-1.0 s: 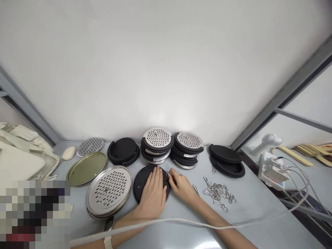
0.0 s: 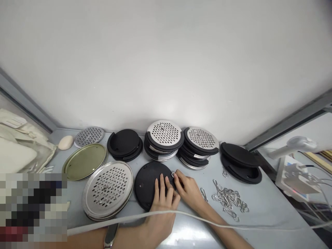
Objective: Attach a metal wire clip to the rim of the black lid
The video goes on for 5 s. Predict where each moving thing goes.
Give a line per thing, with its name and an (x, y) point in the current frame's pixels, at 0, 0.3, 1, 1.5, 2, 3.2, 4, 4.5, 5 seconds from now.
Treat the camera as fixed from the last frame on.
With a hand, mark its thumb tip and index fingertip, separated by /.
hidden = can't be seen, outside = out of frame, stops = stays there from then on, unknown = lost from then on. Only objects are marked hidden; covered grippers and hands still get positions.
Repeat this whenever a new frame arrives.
right hand: (174, 176)/(176, 182) (174, 175)/(176, 182) (175, 179)/(177, 183) (175, 177)/(176, 182) (176, 178)/(176, 183) (178, 183)/(181, 187) stops

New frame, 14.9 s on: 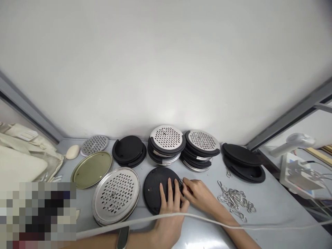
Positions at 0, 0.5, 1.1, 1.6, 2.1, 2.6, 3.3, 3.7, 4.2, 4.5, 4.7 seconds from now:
left hand: (183, 209)/(183, 195) (182, 208)/(182, 197) (182, 208)/(182, 195) (183, 207)/(182, 195) (182, 208)/(182, 194) (182, 202)/(181, 187) (182, 199)/(179, 191) (181, 200)/(179, 191) stops
right hand: (184, 186)/(187, 192) (184, 186)/(185, 191) (183, 186)/(185, 191) (183, 187)/(185, 191) (183, 186)/(185, 191) (184, 187)/(186, 192) (182, 181)/(182, 184) (181, 181)/(180, 182) stops

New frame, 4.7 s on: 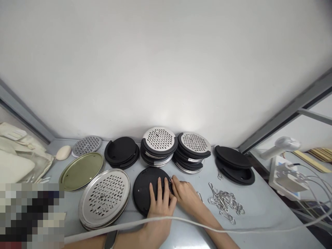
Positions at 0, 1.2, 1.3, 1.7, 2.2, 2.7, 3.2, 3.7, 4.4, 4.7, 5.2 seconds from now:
left hand: (171, 204)/(169, 194) (171, 203)/(170, 195) (171, 203)/(169, 196) (170, 203)/(170, 195) (171, 202)/(171, 191) (172, 201)/(170, 192) (172, 197)/(170, 195) stops
right hand: (169, 185)/(171, 183) (171, 186)/(173, 187) (172, 186)/(173, 187) (172, 187)/(173, 188) (172, 185)/(172, 188) (173, 183)/(174, 186) (172, 183)/(173, 187) (172, 184)/(174, 189) (172, 186)/(175, 192) (175, 188)/(179, 194) (177, 185)/(176, 187)

